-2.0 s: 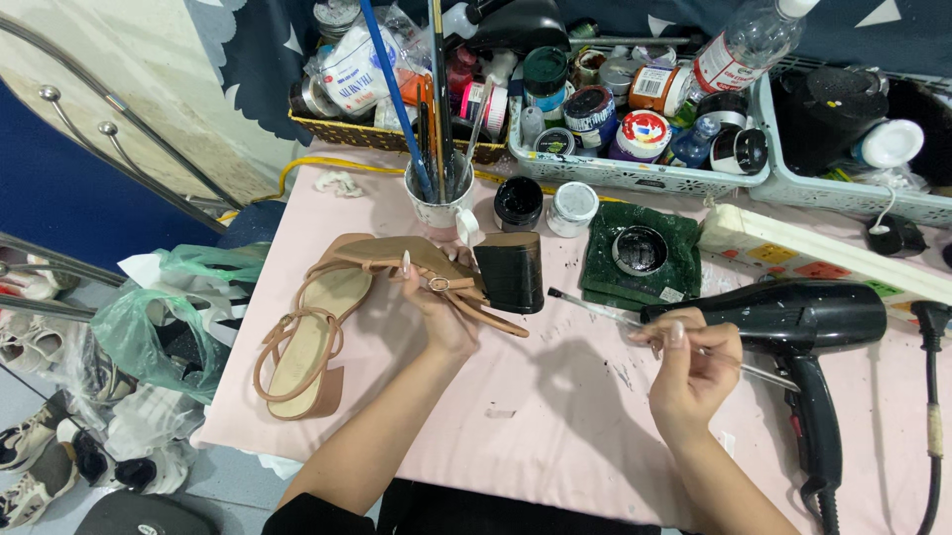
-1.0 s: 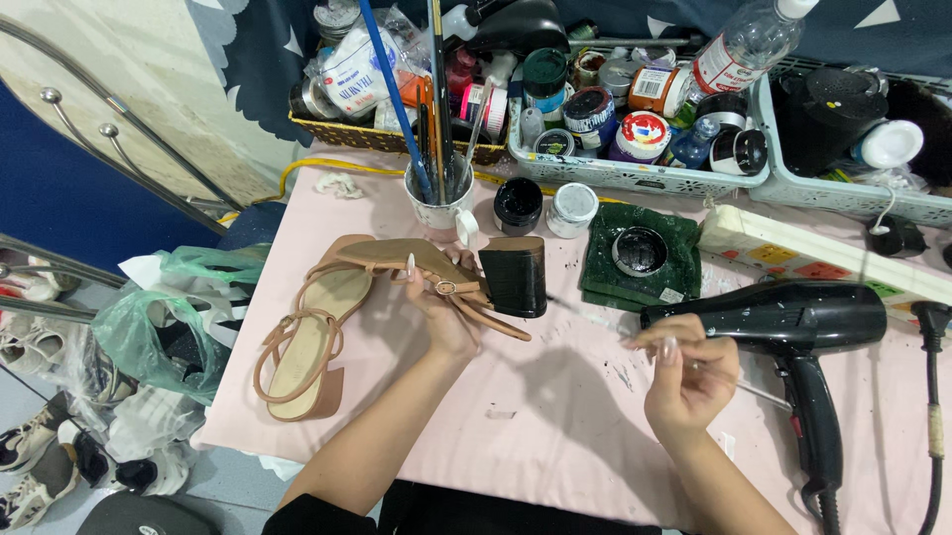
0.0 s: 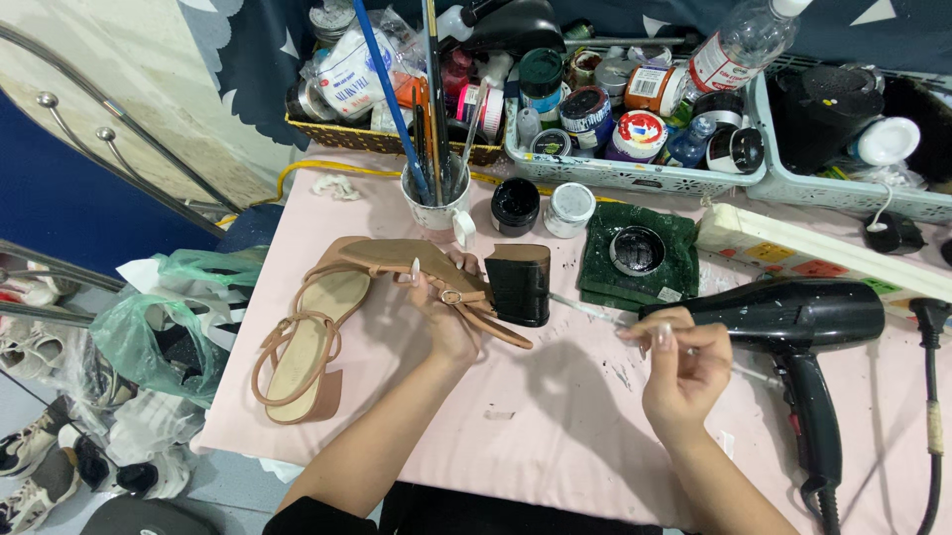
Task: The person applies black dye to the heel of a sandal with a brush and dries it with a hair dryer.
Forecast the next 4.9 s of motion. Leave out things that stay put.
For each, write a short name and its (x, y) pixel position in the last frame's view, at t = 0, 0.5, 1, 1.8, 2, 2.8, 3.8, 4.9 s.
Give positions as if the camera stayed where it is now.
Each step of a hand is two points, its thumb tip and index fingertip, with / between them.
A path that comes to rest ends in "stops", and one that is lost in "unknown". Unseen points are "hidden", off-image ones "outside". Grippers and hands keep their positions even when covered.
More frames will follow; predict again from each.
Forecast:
clear-handled paintbrush: (665, 339) (669, 335) (673, 325) (654, 358) (654, 367) (630, 366) (670, 361) (688, 345)
left hand: (413, 272)/(458, 262) (418, 270)/(454, 262) (420, 273)/(453, 261) (433, 273)/(467, 271) (435, 272)/(468, 272) (441, 277)/(469, 272) (426, 275)/(460, 270) (418, 271)/(447, 261)
right hand: (667, 329)/(679, 334) (671, 326)/(682, 330) (675, 322)/(685, 326) (637, 347)/(661, 352) (633, 353)/(657, 357) (614, 353)/(633, 354) (658, 350)/(680, 356) (676, 336)/(694, 338)

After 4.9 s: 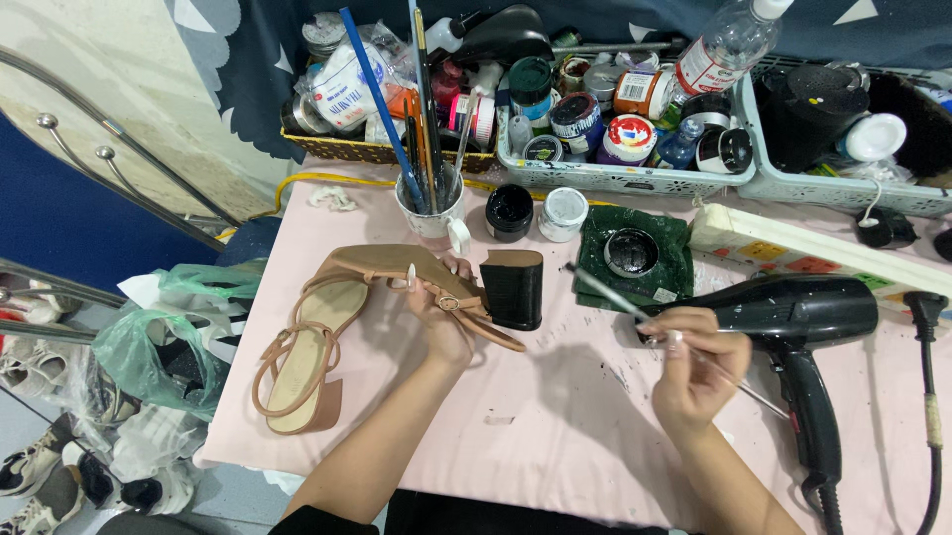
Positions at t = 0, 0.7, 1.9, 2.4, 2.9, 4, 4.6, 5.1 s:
clear-handled paintbrush: (677, 340) (618, 306) (617, 343) stops
black hair dryer: (782, 314) (782, 314) (786, 307) (873, 222) (744, 200) (765, 224) (782, 244) (796, 261)
left hand: (416, 276)/(445, 265) (420, 281)/(453, 268) (436, 289)/(465, 276) (441, 281)/(474, 279) (436, 283)/(478, 281) (439, 281)/(475, 280) (438, 284)/(476, 282) (431, 284)/(464, 268)
right hand: (670, 334)/(687, 335) (631, 344)/(611, 299) (785, 392)/(805, 379) (861, 326)/(930, 283) (795, 288)/(836, 230) (777, 285)/(824, 245) (787, 302)/(830, 259) (799, 291)/(840, 255)

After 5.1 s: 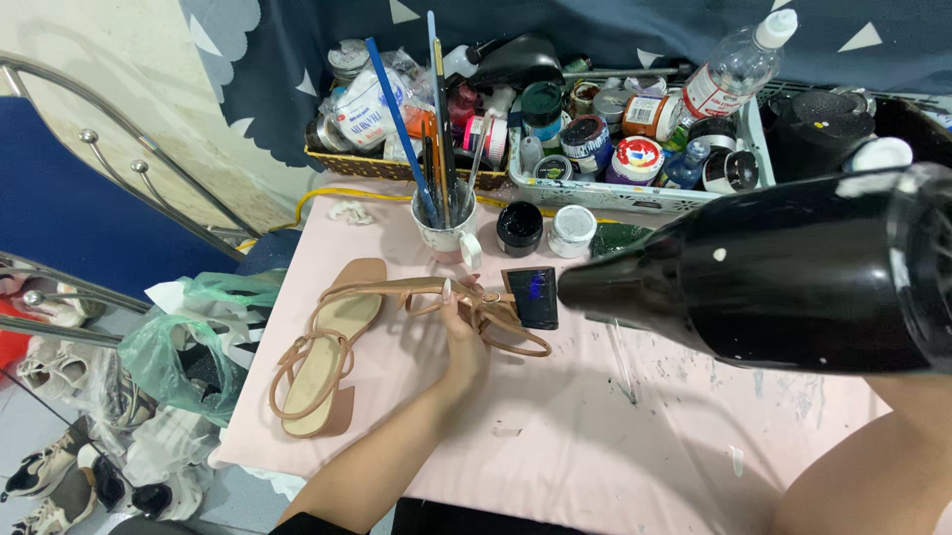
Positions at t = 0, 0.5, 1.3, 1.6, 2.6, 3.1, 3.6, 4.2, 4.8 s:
black hair dryer: (796, 275) (773, 296) (789, 312) (768, 317) (814, 325) (807, 324) (794, 323) (715, 285) (718, 279)
left hand: (443, 292)/(475, 278) (440, 291)/(470, 279) (439, 289)/(468, 276) (441, 288)/(470, 277) (422, 280)/(461, 265) (428, 286)/(460, 271) stops
right hand: (799, 304)/(838, 270) (806, 291)/(841, 260) (814, 287)/(842, 262) (818, 284)/(842, 260) (826, 283)/(839, 262) (833, 277)/(842, 261) (832, 270)/(834, 257) (824, 262)/(818, 252) (801, 270)/(814, 261)

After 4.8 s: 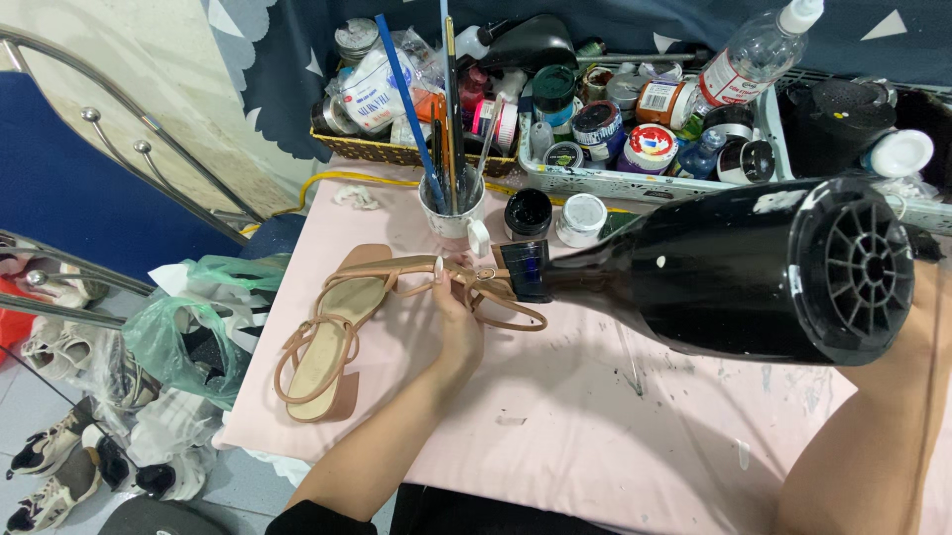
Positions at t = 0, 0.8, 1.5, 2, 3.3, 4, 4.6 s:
black hair dryer: (732, 272) (745, 278) (733, 278) (709, 268) (713, 265) (749, 287) (792, 310)
right hand: (820, 264)/(834, 255) (820, 245)/(837, 238) (811, 254)/(827, 252) (802, 271)/(825, 285) (801, 279)/(827, 284) (838, 285)/(857, 294) (852, 260)/(870, 268)

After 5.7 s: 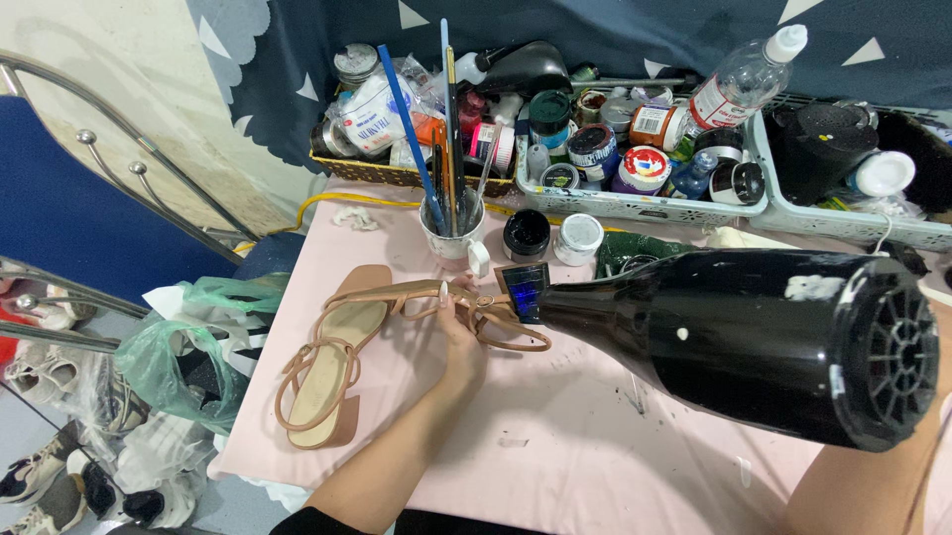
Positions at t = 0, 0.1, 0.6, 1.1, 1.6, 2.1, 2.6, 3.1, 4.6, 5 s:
black hair dryer: (751, 339) (744, 336) (750, 314) (735, 320) (727, 303) (705, 301) (701, 308) (725, 297) (790, 293) (782, 298)
right hand: (829, 281)/(848, 286) (827, 282)/(845, 287) (825, 280)/(845, 285) (820, 292)/(841, 294) (816, 281)/(837, 283) (797, 303)/(815, 302) (795, 307)/(816, 295) (819, 285)/(826, 287) (820, 280)/(842, 271) (817, 279)/(839, 270)

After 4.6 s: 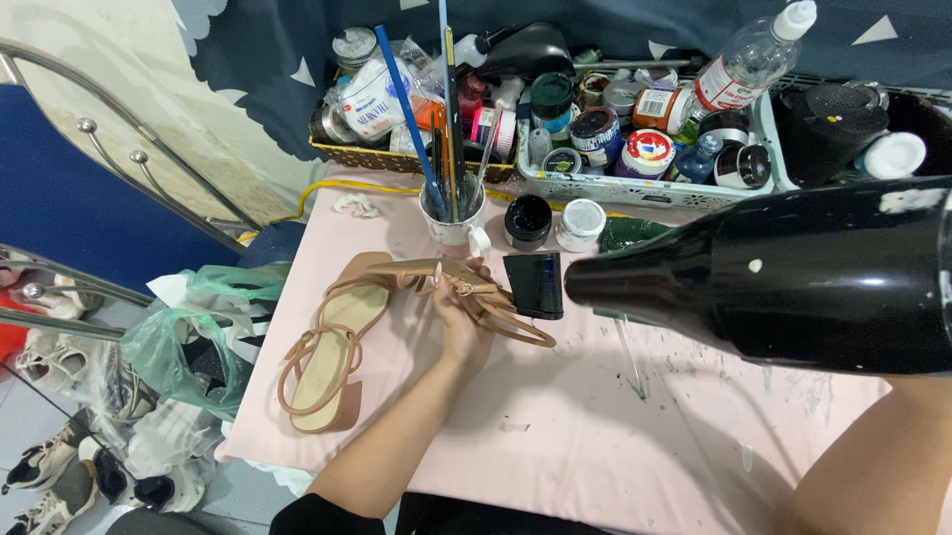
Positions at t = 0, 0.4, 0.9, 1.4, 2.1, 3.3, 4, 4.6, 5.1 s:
tan sandal with black heel: (454, 278) (456, 276) (459, 275) (459, 274) (459, 276) (464, 280) (465, 277) (450, 283) (476, 261)
black hair dryer: (796, 278) (787, 283) (751, 287) (766, 274) (772, 281) (816, 320) (807, 333) stops
left hand: (435, 275)/(477, 263) (448, 279)/(474, 263) (455, 280)/(480, 264) (453, 282)/(478, 265) (454, 281)/(481, 266) (439, 275)/(489, 254) (430, 281)/(462, 248) (437, 316)/(463, 240) (461, 294)/(496, 265)
right hand: (826, 265)/(850, 255) (823, 263)/(846, 254) (822, 252)/(845, 243) (811, 272)/(834, 264) (815, 268)/(839, 260) (810, 396)/(831, 396) (713, 384)/(726, 353) (588, 309)/(550, 328) (580, 328)/(576, 288)

